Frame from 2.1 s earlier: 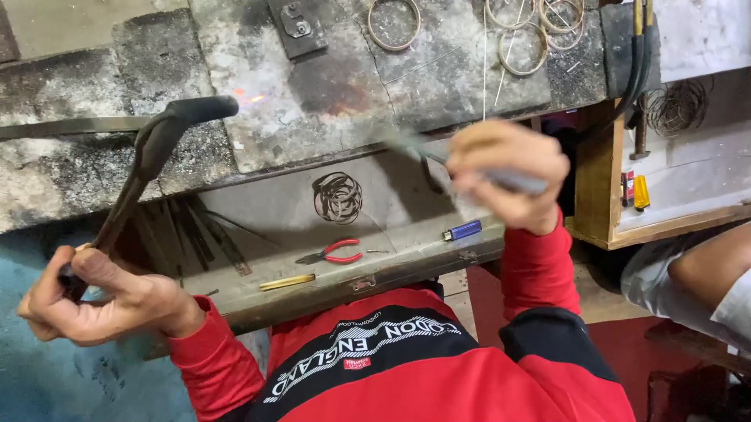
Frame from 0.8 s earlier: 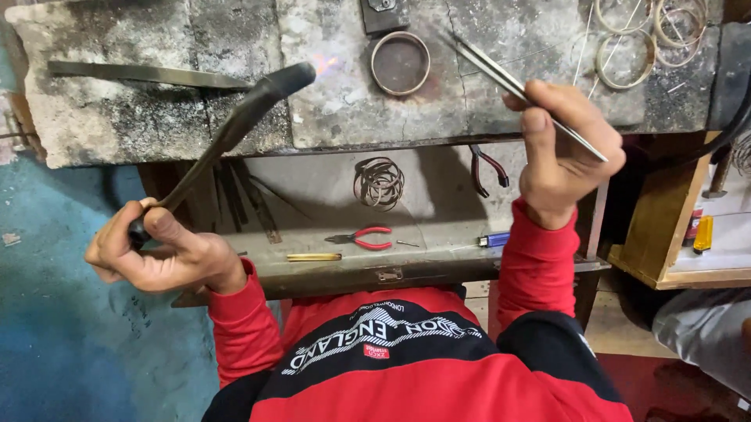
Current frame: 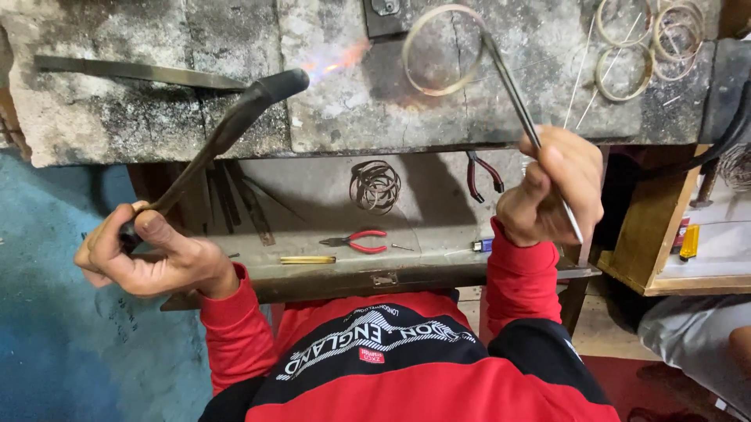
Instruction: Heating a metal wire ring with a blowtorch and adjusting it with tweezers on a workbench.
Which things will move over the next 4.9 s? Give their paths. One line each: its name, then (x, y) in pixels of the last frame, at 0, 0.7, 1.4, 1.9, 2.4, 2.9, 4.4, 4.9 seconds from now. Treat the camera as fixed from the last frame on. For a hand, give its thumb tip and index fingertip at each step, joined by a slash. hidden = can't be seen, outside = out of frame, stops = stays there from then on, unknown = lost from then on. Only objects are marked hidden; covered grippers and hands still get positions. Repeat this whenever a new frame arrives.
gas blowtorch: (209, 152) (211, 154) (256, 117) (268, 108) (318, 123) (269, 111) (258, 136) (291, 157)
long steel tweezers: (532, 135) (546, 139) (493, 153) (454, 160) (458, 165) (471, 129) (474, 133) (433, 168)
metal wire ring: (445, 49) (478, 32) (389, 77) stops
left hand: (135, 221)/(129, 207) (136, 222)/(127, 210) (182, 169)/(167, 163) (186, 157)/(171, 151) (250, 161)/(218, 149) (191, 163)/(169, 152) (186, 191)/(165, 181) (223, 201)/(205, 191)
right hand: (542, 175)/(548, 159) (546, 183)/(555, 173) (488, 162)/(490, 147) (460, 174)/(462, 164) (463, 179)/(466, 169) (474, 139)/(478, 127) (479, 144)/(484, 133) (435, 169)/(433, 163)

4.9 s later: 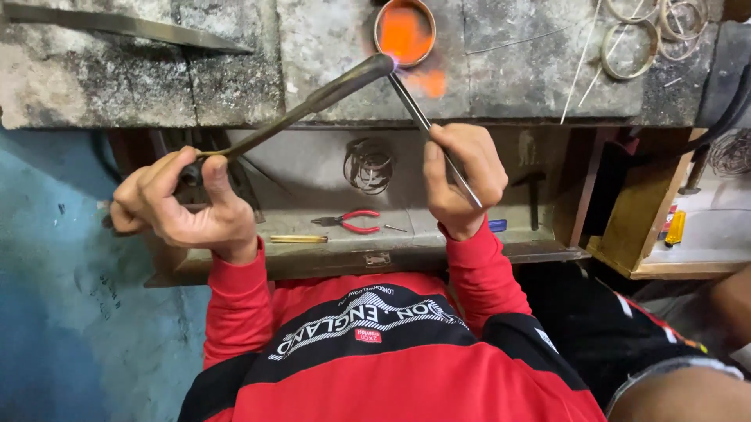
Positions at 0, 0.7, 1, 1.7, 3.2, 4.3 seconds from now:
gas blowtorch: (285, 120) (278, 69) (277, 81) (247, 118) (277, 131) (252, 125)
long steel tweezers: (434, 138) (476, 101) (475, 94) (466, 133) (464, 131) (461, 130)
left hand: (212, 162)/(193, 153) (195, 124)/(171, 112) (198, 131)/(175, 121) (161, 166)/(141, 158) (187, 169)/(168, 163) (160, 174)/(138, 166)
right hand: (436, 140)/(434, 132) (479, 105)/(490, 88) (473, 105)/(484, 87) (468, 141)/(475, 136) (465, 137)/(469, 134) (464, 135)/(470, 136)

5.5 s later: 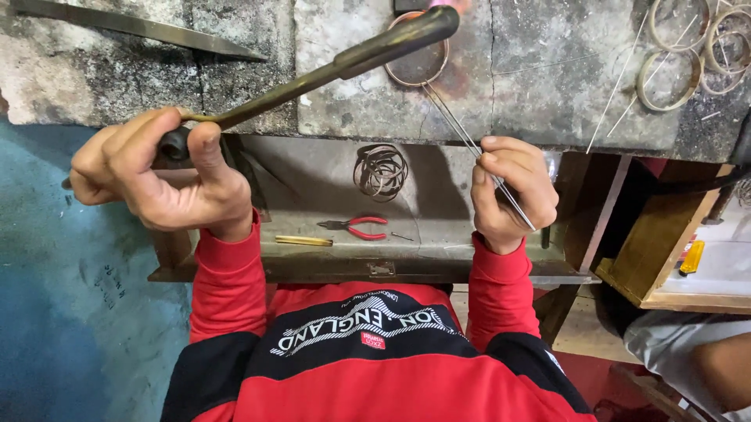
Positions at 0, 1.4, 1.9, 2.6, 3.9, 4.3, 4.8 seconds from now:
gas blowtorch: (299, 87) (272, 146) (252, 127) (293, 132) (258, 133) (271, 80) (279, 76)
left hand: (200, 130)/(179, 119) (177, 192)/(153, 180) (164, 183)/(138, 170) (198, 170)/(175, 156) (161, 178)/(140, 164) (177, 134)/(155, 121) (181, 126)/(154, 115)

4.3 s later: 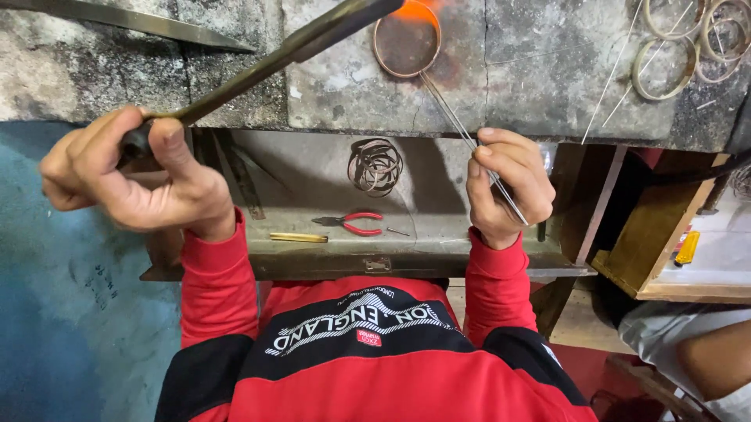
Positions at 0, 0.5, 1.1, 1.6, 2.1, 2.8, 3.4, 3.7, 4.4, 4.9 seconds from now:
gas blowtorch: (258, 71) (267, 67) (261, 125) (179, 98) (126, 109) (151, 110) (168, 107) (175, 107) (179, 127) (178, 132)
long steel tweezers: (474, 148) (474, 147) (474, 147) (497, 145) (477, 98) (505, 149) (513, 130) (497, 139) (507, 134) (477, 101)
metal wire ring: (407, 40) (407, 40) (407, 40) (407, 40) (397, 62) (411, 50) (411, 50) (419, 53) (419, 64) (388, 61)
left hand: (161, 127)/(139, 115) (165, 119)/(138, 108) (157, 171)/(132, 159) (88, 176)/(75, 163) (53, 188)/(41, 171) (69, 181)/(62, 165) (86, 172)/(79, 158) (91, 175)/(85, 164) (101, 198)/(92, 182) (104, 198)/(97, 180)
right hand: (478, 154)/(480, 155) (476, 154)/(479, 155) (477, 155)/(480, 156) (501, 142)/(497, 136) (481, 102)/(477, 92) (506, 139)/(504, 133) (501, 132)/(510, 121) (491, 150)/(496, 141) (486, 139)/(497, 131) (495, 109)/(495, 93)

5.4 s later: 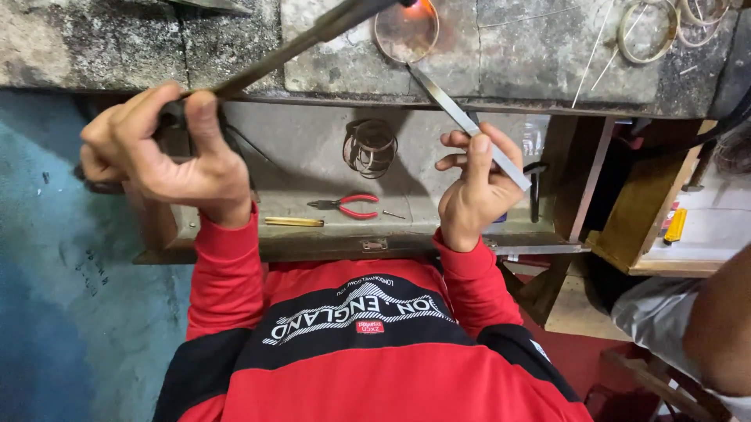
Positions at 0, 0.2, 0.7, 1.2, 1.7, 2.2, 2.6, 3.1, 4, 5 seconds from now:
gas blowtorch: (282, 55) (322, 60) (265, 75) (287, 99) (321, 68) (280, 86) (281, 43) (278, 77) (276, 92) (286, 72)
long steel tweezers: (467, 125) (465, 129) (472, 126) (483, 116) (486, 117) (489, 114) (485, 121) (515, 91) (494, 146) (464, 116)
left hand: (202, 97)/(176, 91) (231, 98)/(208, 90) (175, 124)/(148, 117) (199, 134)/(175, 126) (227, 109)/(198, 98) (180, 125)/(156, 118) (200, 81)/(171, 76) (184, 113)/(159, 110) (179, 124)/(156, 117) (189, 111)/(166, 100)
right hand: (485, 140)/(485, 129) (477, 145)/(482, 133) (480, 141)/(492, 125) (503, 127)/(502, 111) (501, 128)/(505, 111) (507, 127)/(507, 111) (494, 137)/(501, 118) (538, 93)/(522, 82) (481, 136)/(489, 130) (465, 132)/(473, 125)

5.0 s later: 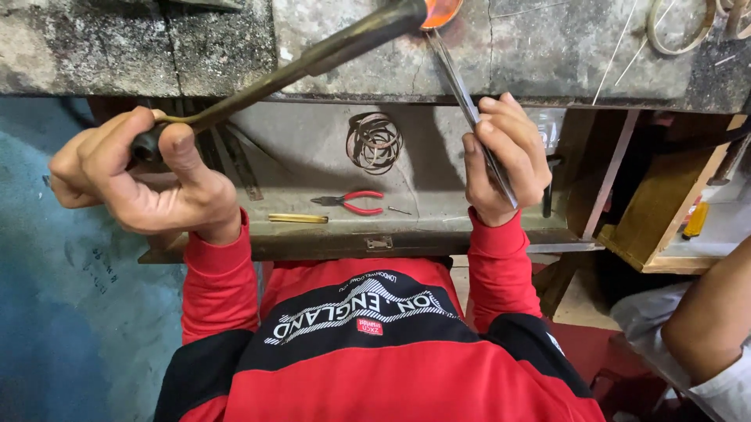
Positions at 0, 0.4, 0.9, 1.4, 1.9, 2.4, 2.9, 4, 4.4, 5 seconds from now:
gas blowtorch: (276, 80) (287, 90) (300, 73) (143, 50) (126, 64) (119, 73) (123, 84) (138, 59) (139, 57) (148, 52)
long steel tweezers: (472, 117) (471, 120) (473, 118) (515, 68) (530, 97) (515, 73) (435, 172) outside outside outside
metal wire ring: (428, 6) (428, 6) (428, 6) (428, 6) (428, 6) (428, 6) (368, 146) hidden hidden hidden
left hand: (170, 131)/(149, 116) (182, 135)/(159, 119) (191, 120)/(163, 101) (75, 139)/(50, 125) (60, 140)/(39, 123) (53, 145)/(43, 132) (64, 146)/(51, 132) (78, 147)/(64, 142) (81, 150)/(71, 133) (83, 146)/(97, 147)
right hand: (472, 135)/(481, 128) (469, 132)/(475, 126) (471, 132)/(478, 124) (510, 69)/(522, 55) (529, 102)/(541, 81) (505, 74)/(512, 60) (427, 174)/(427, 172) outside outside outside

